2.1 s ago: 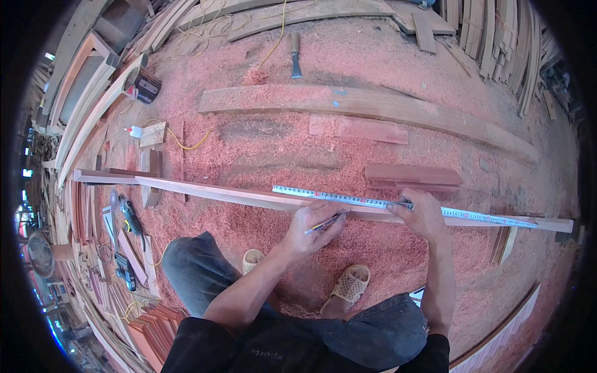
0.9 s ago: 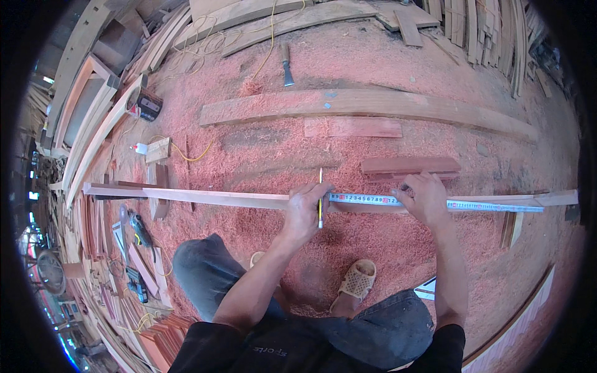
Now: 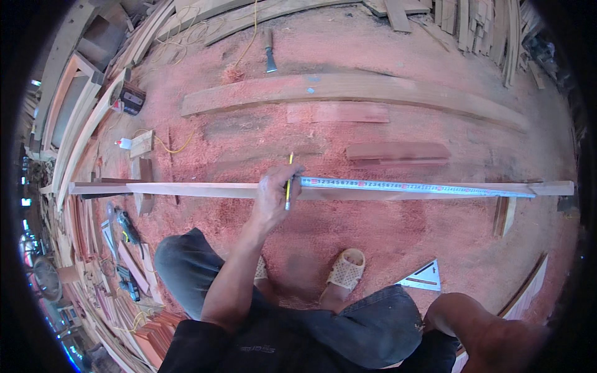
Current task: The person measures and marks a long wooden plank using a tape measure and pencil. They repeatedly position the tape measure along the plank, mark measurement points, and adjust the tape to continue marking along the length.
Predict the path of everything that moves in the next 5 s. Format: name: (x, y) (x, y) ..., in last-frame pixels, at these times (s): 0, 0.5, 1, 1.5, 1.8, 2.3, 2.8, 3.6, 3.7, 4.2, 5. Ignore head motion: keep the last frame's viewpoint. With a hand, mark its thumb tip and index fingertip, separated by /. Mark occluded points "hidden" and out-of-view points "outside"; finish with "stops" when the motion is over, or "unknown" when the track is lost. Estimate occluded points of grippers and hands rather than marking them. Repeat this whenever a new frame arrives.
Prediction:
tape measure blade: (396, 186) (426, 196) (428, 179) (423, 183) (419, 182) (396, 182) (395, 183) (399, 183) (400, 183) (400, 183) (395, 183)
yellow pencil: (289, 182) (271, 178) (282, 180) (293, 182) (298, 182) (302, 183) (312, 184) (305, 203) (319, 206) (330, 202) (357, 252)
left hand: (296, 179)/(299, 169) (283, 176)/(287, 171) (292, 177)/(296, 172) (302, 180)/(304, 172) (308, 180)/(310, 170) (309, 183)/(313, 171) (315, 183)/(319, 171) (323, 186)/(323, 169) (333, 195)/(337, 179) (350, 196)/(351, 187) (369, 248)/(372, 237)

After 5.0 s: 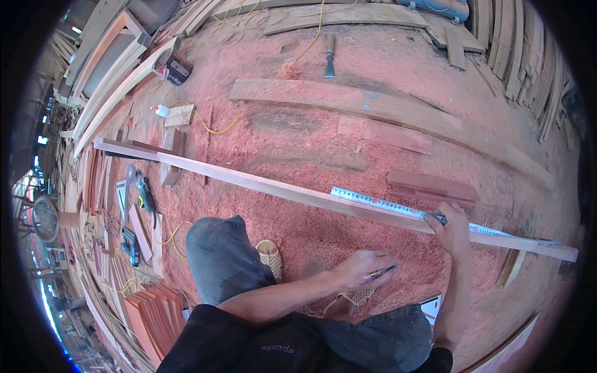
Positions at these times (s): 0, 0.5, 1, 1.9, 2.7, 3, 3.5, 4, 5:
tape measure blade: (427, 216) (430, 217) (429, 217) (403, 210) (397, 209) (399, 209) (420, 214) (419, 214) (427, 218)
yellow pencil: (379, 273) (322, 218) (295, 175) (303, 186) (293, 182) (292, 183) (320, 192) (321, 192) (324, 218)
left hand: (391, 272)/(397, 263) (348, 195)/(354, 180) (307, 161)/(304, 143) (309, 187)/(312, 171) (301, 185)/(303, 169) (299, 183)/(303, 170) (327, 193)/(335, 178) (324, 192)/(334, 179) (350, 200)/(353, 185)
right hand: (428, 220)/(438, 218) (426, 220)/(439, 218) (426, 218)/(439, 217) (409, 215)/(422, 213) (401, 213)/(413, 211) (401, 213)/(414, 210) (425, 219)/(437, 217) stops

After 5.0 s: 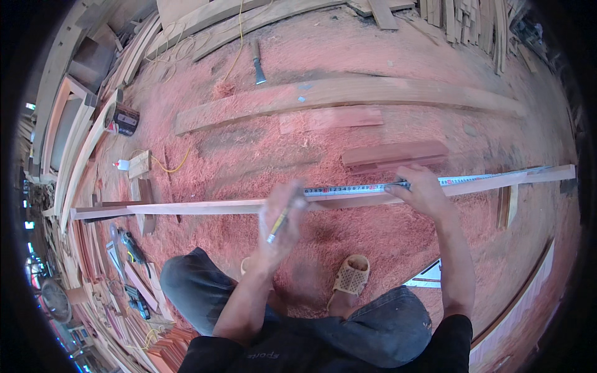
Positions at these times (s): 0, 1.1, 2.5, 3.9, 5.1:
tape measure blade: (394, 186) (396, 184) (397, 185) (405, 182) (408, 182)
yellow pencil: (280, 220) (333, 218) (336, 214) (308, 202) (324, 197)
left hand: (299, 195)/(299, 179) (349, 208)/(351, 198) (351, 206)/(353, 195) (319, 193)/(319, 183) (329, 193)/(331, 177)
right hand: (389, 190)/(401, 184) (387, 190)/(400, 183) (385, 188)/(399, 183) (403, 186)/(416, 178) (409, 186)/(419, 181)

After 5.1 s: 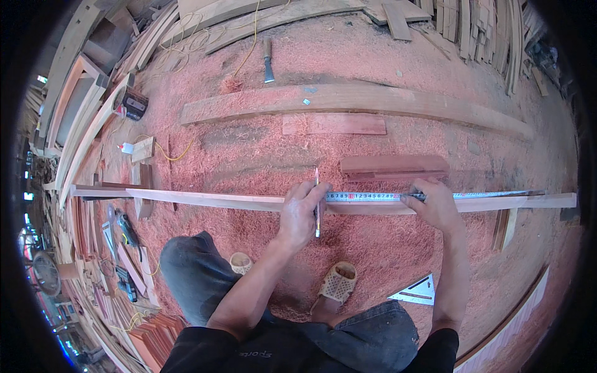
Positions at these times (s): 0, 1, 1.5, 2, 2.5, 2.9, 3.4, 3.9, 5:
yellow pencil: (317, 203) (315, 204) (340, 234) (352, 222) (356, 223) (368, 253) (367, 246) (357, 225) (357, 223)
left hand: (323, 200)/(326, 185) (320, 200)/(324, 186) (358, 221)/(362, 207) (368, 216)/(372, 206) (370, 216)/(374, 206) (379, 246)/(385, 236) (381, 238)/(385, 227) (373, 218)/(377, 208) (372, 216)/(377, 207)

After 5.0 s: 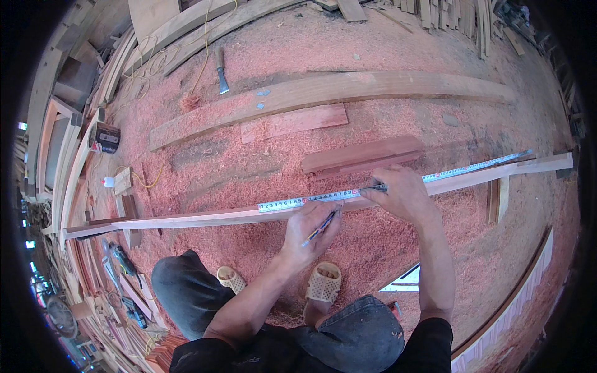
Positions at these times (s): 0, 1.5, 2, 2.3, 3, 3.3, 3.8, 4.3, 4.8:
tape measure blade: (377, 189) (398, 169) (408, 178) (408, 175) (423, 169) (419, 172) (420, 176) (413, 189) (419, 208)
yellow pencil: (321, 226) (283, 212) (295, 220) (290, 219) (288, 215) (288, 217) (283, 219) (271, 235) (263, 228)
red electric planer: (393, 311) (371, 326) (372, 355) (365, 368) outside outside outside hidden hidden
metal triangular speed square: (406, 281) (406, 281) (406, 281) (406, 281) (417, 278) (421, 302) (424, 334) stops
left hand: (337, 216)/(340, 206) (295, 193)/(296, 185) (302, 202)/(304, 195) (299, 201)/(301, 196) (297, 198)/(299, 192) (299, 200)/(301, 195) (294, 202)/(299, 198) (279, 214)/(287, 205) (266, 224)/(277, 210)
right hand: (364, 194)/(380, 188) (366, 333)/(385, 332) (383, 359)/(380, 354) (383, 372)/(380, 368) (390, 276)/(407, 275) (405, 319)/(409, 320) (423, 271)/(436, 273) (445, 212)/(455, 215) (434, 214)/(452, 219)

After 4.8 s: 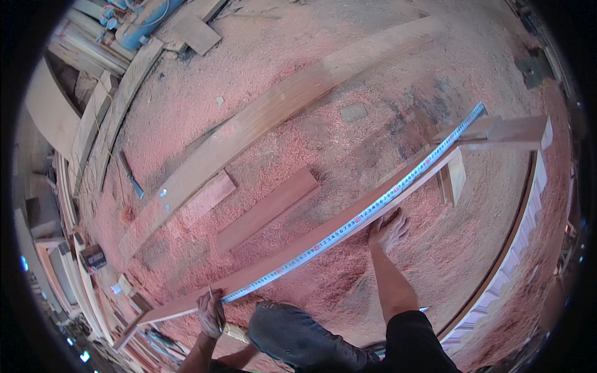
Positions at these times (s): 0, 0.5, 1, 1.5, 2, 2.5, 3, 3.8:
tape measure blade: (353, 224) (352, 227) (317, 246) (293, 250) (281, 262) (292, 262) (262, 264) (303, 246)
yellow pencil: (215, 308) (214, 306) (222, 301) (230, 295) (231, 289) (231, 291) (203, 299) (234, 286)
left hand: (218, 302)/(218, 292) (220, 306)/(219, 296) (228, 302)/(223, 291) (233, 293)/(226, 283) (234, 289)/(224, 279) (234, 290)/(226, 281) (205, 295)/(196, 289) (236, 281)/(228, 275)
right hand: (379, 212)/(403, 209) (378, 214)/(402, 211) (386, 199)/(407, 192) (392, 187)/(408, 181) (413, 202)/(423, 198) (433, 236)/(432, 227) (292, 248)/(295, 236) (311, 239)/(317, 227)

